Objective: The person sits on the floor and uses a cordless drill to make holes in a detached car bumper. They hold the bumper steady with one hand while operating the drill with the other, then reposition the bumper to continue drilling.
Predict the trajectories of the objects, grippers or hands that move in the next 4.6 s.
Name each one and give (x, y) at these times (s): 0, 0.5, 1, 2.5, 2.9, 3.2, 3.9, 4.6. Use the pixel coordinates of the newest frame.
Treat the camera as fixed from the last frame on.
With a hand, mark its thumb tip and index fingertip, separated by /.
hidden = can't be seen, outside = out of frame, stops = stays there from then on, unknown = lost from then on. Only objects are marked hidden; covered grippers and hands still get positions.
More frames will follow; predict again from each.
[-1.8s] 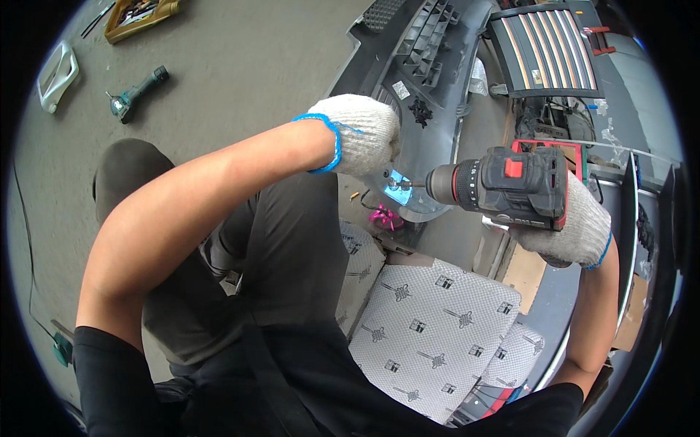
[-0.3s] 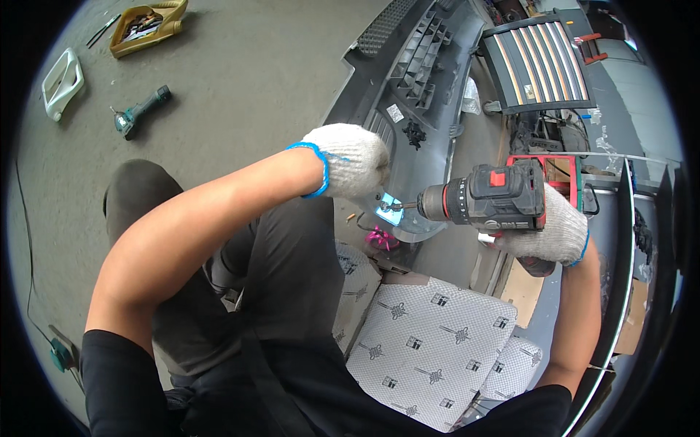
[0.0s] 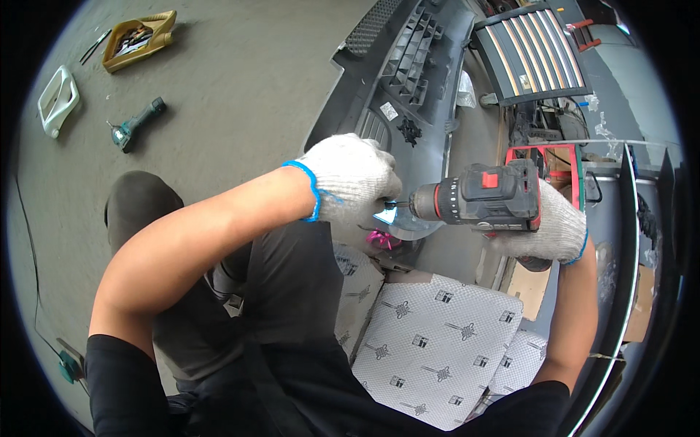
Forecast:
black and red cordless drill: (481, 198) (478, 213) (491, 223) (490, 237) (455, 281) (444, 283) (412, 297) (413, 303)
left hand: (373, 209)/(377, 197) (372, 207)/(380, 201) (378, 207)/(387, 198) (379, 194)/(395, 195) (410, 195)/(432, 184) (356, 168)/(386, 151) (370, 164)/(390, 153) (327, 147)/(357, 132)
right hand: (490, 245)/(482, 207) (484, 259)/(485, 219) (490, 260)/(487, 216) (476, 282)/(488, 246) (425, 297)/(429, 281) (434, 297)/(408, 277) (377, 302)/(379, 292) (379, 319)/(390, 295)

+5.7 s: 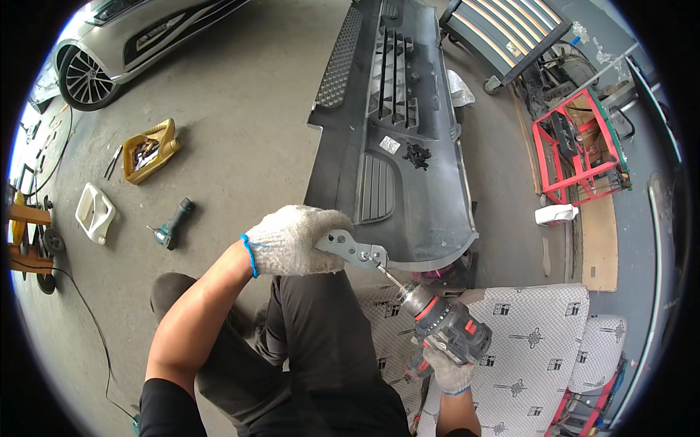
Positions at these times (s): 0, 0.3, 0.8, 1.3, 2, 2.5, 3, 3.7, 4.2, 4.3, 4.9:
black and red cordless drill: (446, 326) (444, 324) (442, 324) (441, 322) (455, 320) (505, 318) (456, 330) (430, 340) (470, 294) (482, 257) (410, 153)
left hand: (335, 263)/(345, 229) (336, 266)/(345, 232) (336, 264)/(341, 233) (336, 264)/(342, 233) (341, 261)/(341, 229) (345, 272)/(348, 235) (341, 266)/(357, 234) (361, 259)/(363, 246) (316, 184)/(328, 142) (272, 162)/(280, 143) (256, 190)/(257, 171)
right hand: (433, 350)/(442, 322) (417, 352)/(435, 324) (425, 345)/(429, 321) (430, 341)/(438, 297) (428, 335)/(431, 308) (458, 338)/(465, 318) (419, 352)/(436, 320) (404, 357)/(405, 339) (433, 315)/(440, 292) (443, 276)/(457, 250) (394, 164)/(397, 147)

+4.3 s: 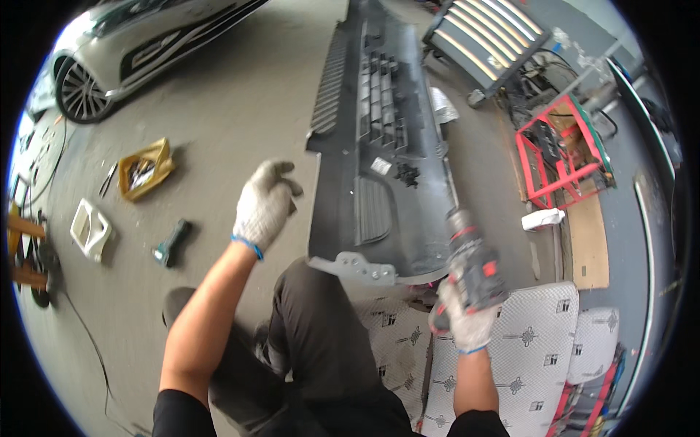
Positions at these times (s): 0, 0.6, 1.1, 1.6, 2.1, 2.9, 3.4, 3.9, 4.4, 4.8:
black and red cordless drill: (475, 270) (408, 179) (153, 203) (154, 222) (184, 186) (230, 204) (222, 202) (198, 188) (263, 246) (283, 246)
left hand: (285, 189)/(290, 170) (271, 215)/(268, 195) (157, 191)/(168, 187) (159, 214)/(167, 215) (193, 191)/(209, 177) (256, 255)/(269, 213) (249, 236)/(264, 197) (216, 203)/(230, 179) (283, 282)/(291, 258) (311, 289)/(315, 262)
right hand: (442, 288)/(453, 265) (394, 189)/(396, 174) (402, 157)/(411, 158) (399, 161)/(405, 162) (393, 150)/(396, 150) (275, 231)/(282, 233) (270, 216)/(277, 222) (307, 232)/(294, 219) (427, 195)/(438, 177) (428, 186)/(431, 185)

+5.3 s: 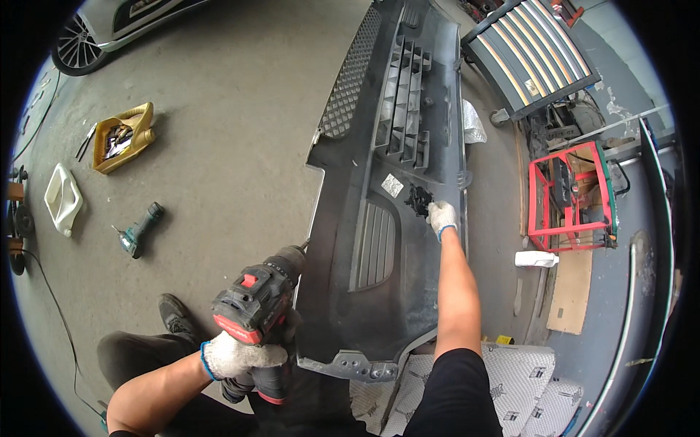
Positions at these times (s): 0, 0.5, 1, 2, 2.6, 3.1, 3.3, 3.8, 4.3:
black and red cordless drill: (259, 303) (225, 255) (228, 238) (218, 329) (45, 272) hidden hidden hidden outside
left hand: (284, 363)/(294, 320) (260, 320)/(272, 267) (271, 294)/(267, 245) (169, 239)/(178, 211) (138, 237)/(144, 232) unknown
right hand: (430, 201)/(429, 205) (442, 230)/(452, 228) (261, 353)/(273, 264) (176, 352)/(200, 270) (56, 298)/(55, 210) unknown

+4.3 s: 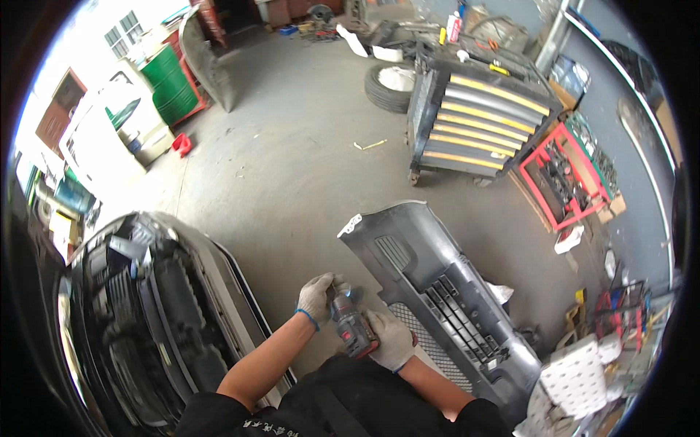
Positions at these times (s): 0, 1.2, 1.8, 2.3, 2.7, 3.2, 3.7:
black and red cordless drill: (353, 328) (328, 231) (326, 236) (325, 233) (310, 246) (313, 253) (318, 241)
left hand: (328, 272)/(335, 275) (338, 241)/(338, 243) (340, 238)/(339, 242) (337, 230)/(337, 237) (371, 225)/(365, 229) (362, 231)/(358, 238) (355, 223)/(348, 230)
right hand: (364, 337)/(367, 310) (318, 230)/(336, 238) (316, 234)/(333, 245) (317, 228)/(329, 235) (312, 234)/(315, 238) (313, 243)/(320, 252) (308, 226)/(320, 240)

